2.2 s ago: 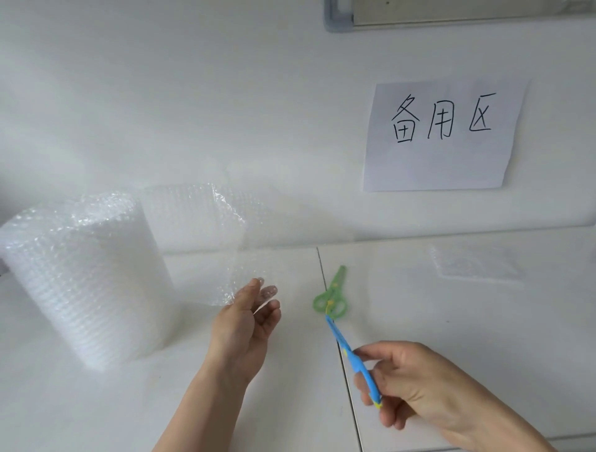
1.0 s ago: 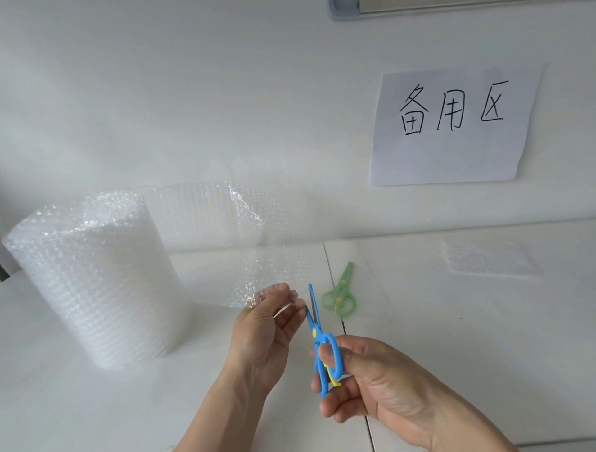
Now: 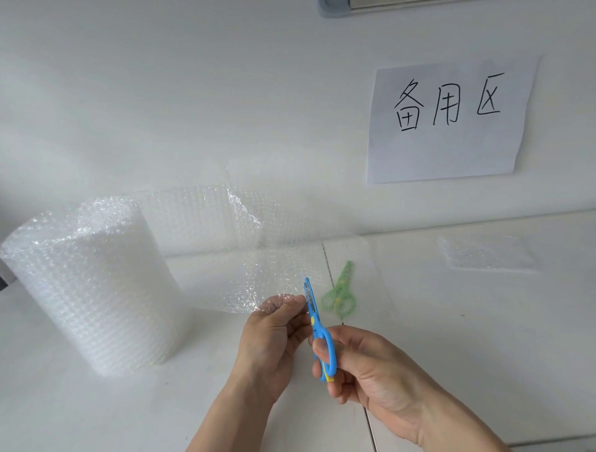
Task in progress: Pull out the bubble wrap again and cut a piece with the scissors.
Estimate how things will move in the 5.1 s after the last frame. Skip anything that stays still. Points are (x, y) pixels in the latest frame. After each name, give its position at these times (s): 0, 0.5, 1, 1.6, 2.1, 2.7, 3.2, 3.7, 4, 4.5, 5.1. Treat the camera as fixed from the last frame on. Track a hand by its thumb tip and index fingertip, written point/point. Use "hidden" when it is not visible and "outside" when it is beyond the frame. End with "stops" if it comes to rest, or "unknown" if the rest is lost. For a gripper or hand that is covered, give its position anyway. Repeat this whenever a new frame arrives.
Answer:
blue scissors: (319, 332) (322, 324) (319, 326) (318, 324) (319, 321) (320, 312) (320, 309) (319, 305) (321, 304) (321, 300) (325, 294)
bubble wrap roll: (98, 283) (100, 284) (99, 284) (101, 284) (102, 284) (102, 284) (106, 283) (109, 282) stops
left hand: (305, 300)/(305, 305) (309, 302)/(309, 307) (306, 296)/(309, 302) (310, 300)/(313, 308) (308, 294)/(309, 305) (309, 297)/(314, 303) (310, 299)/(315, 309) (304, 295)/(313, 308) (309, 295)/(316, 302) (308, 301)/(306, 320) (313, 304)/(312, 313)
right hand: (310, 345)/(305, 351) (315, 323)/(309, 341) (309, 325)/(304, 343) (308, 327)/(306, 342) (312, 325)/(310, 339) (316, 309)/(312, 333) (316, 303)/(309, 326) (314, 300)/(311, 324) (318, 296)/(309, 321) (317, 293)/(311, 319) (323, 288)/(316, 310)

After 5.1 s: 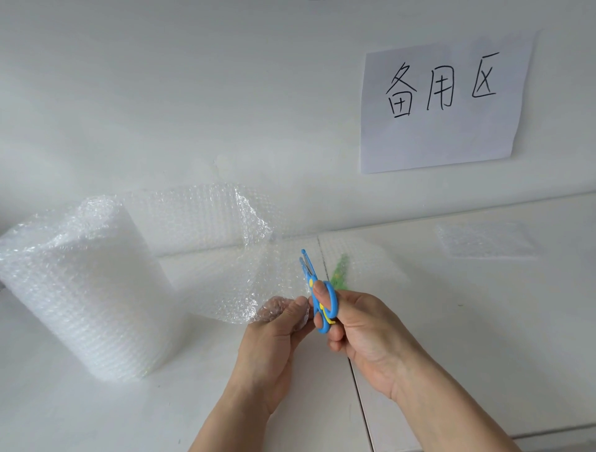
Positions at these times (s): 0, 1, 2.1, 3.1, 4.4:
blue scissors: (317, 290) (324, 276) (331, 268) (331, 267) (337, 253)
bubble wrap roll: (92, 285) (101, 286) (101, 290) (103, 291) (105, 287)
left hand: (306, 300)/(305, 310) (316, 310)/(318, 312) (306, 303)/(312, 313) (316, 309)/(316, 323) (319, 311)/(317, 324)
right hand: (313, 284)/(308, 306) (316, 264)/(313, 286) (326, 255)/(317, 283) (325, 259)/(323, 282) (334, 237)/(327, 261)

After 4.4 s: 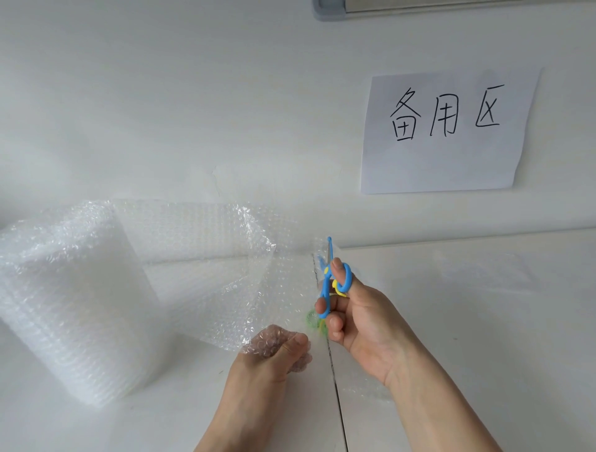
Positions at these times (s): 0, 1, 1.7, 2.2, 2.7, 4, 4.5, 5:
blue scissors: (332, 277) (338, 267) (340, 265) (353, 258) (365, 257) (390, 260) (408, 284) (437, 326)
bubble wrap roll: (82, 300) (84, 299) (85, 299) (88, 300) (90, 299) (96, 298) (95, 299) (103, 300)
left hand: (308, 338)/(306, 351) (317, 344)/(309, 353) (313, 346)/(310, 355) (315, 346)/(311, 358) (315, 348)/(311, 359) (303, 357)/(299, 370) (304, 356)/(294, 371) (305, 349)/(302, 364)
right hand: (329, 260)/(320, 284) (334, 254)/(323, 275) (333, 255)/(324, 278) (341, 251)/(332, 269) (348, 248)/(339, 264) (363, 249)/(348, 267) (366, 285)/(381, 293) (415, 333)/(418, 333)

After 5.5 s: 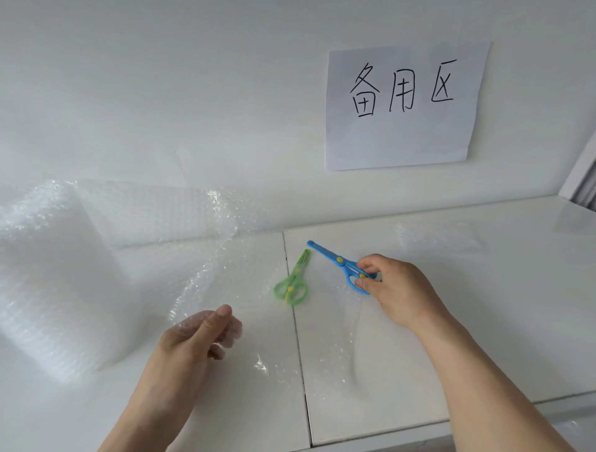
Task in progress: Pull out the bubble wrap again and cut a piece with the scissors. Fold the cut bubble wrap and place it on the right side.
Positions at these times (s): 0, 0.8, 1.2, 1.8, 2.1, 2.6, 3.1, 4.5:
blue scissors: (346, 267) (332, 283) stops
bubble wrap roll: (61, 280) (38, 282) stops
cut piece of bubble wrap: (315, 334) (320, 365) (292, 423) (267, 441) outside (252, 387) (259, 376) (292, 373)
left hand: (227, 307)/(241, 329) (262, 370)/(284, 345) (281, 393)/(285, 376) (260, 405)/(252, 404) (254, 381)/(251, 385) (252, 360)/(248, 372) (257, 343)/(252, 339) (279, 361)/(287, 355)
right hand: (357, 279)/(358, 270) (341, 307)/(334, 301) (358, 334)/(345, 332) (359, 315)/(350, 324) (382, 363)/(343, 355) (358, 373)/(349, 370) (344, 330)/(370, 355) (353, 337)/(343, 336)

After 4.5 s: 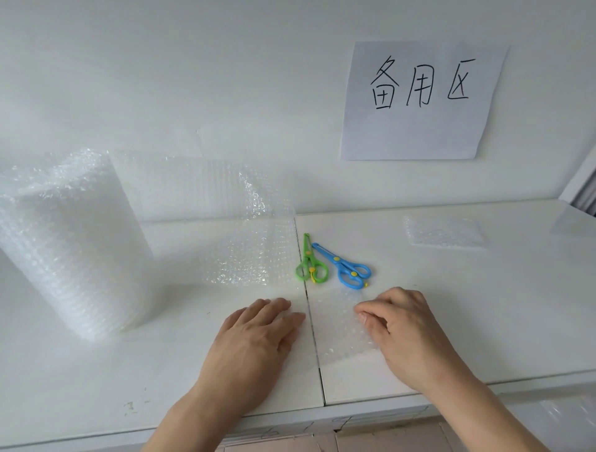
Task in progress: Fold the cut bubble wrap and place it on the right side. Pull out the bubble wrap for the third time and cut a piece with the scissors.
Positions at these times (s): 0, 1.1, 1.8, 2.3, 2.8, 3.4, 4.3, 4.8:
cut piece of bubble wrap: (326, 326) (312, 334) (341, 334) (384, 331) (470, 266) (456, 219) (449, 232) (449, 232)
left hand: (295, 332)/(300, 328) (291, 346)/(282, 296) (296, 344)/(284, 301) (313, 342)/(305, 335) (405, 273)/(388, 282) (426, 225)/(408, 233) (337, 276)/(327, 283) (232, 284)/(234, 282)
right hand: (363, 315)/(353, 314) (317, 321)/(330, 307) (341, 339)/(378, 346) (381, 338)/(400, 321) (483, 272)/(496, 261) (479, 217)/(490, 212) (378, 257)/(378, 252) (262, 239)/(265, 251)

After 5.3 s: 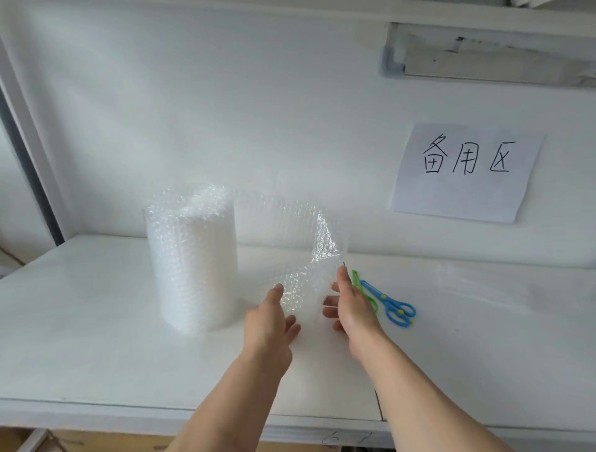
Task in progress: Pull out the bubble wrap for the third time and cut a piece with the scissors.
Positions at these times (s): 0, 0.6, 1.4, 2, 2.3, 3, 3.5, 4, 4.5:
bubble wrap roll: (193, 258) (192, 258) (203, 258) (204, 259) (205, 258) (195, 257) (190, 254) stops
left hand: (283, 286)/(278, 300) (310, 298)/(313, 298) (310, 287)/(310, 289) (313, 297)/(300, 285) (308, 294)/(308, 282) (303, 271)/(312, 274) (301, 271)/(311, 273) (306, 273)/(315, 277) (310, 280)/(318, 283)
right hand: (345, 265)/(329, 283) (363, 277)/(350, 299) (392, 276)/(395, 285) (362, 234)/(404, 210) (346, 218)/(366, 237) (401, 274)/(409, 272) (390, 312)/(393, 306) (388, 311)/(389, 299) (380, 308)/(363, 318)

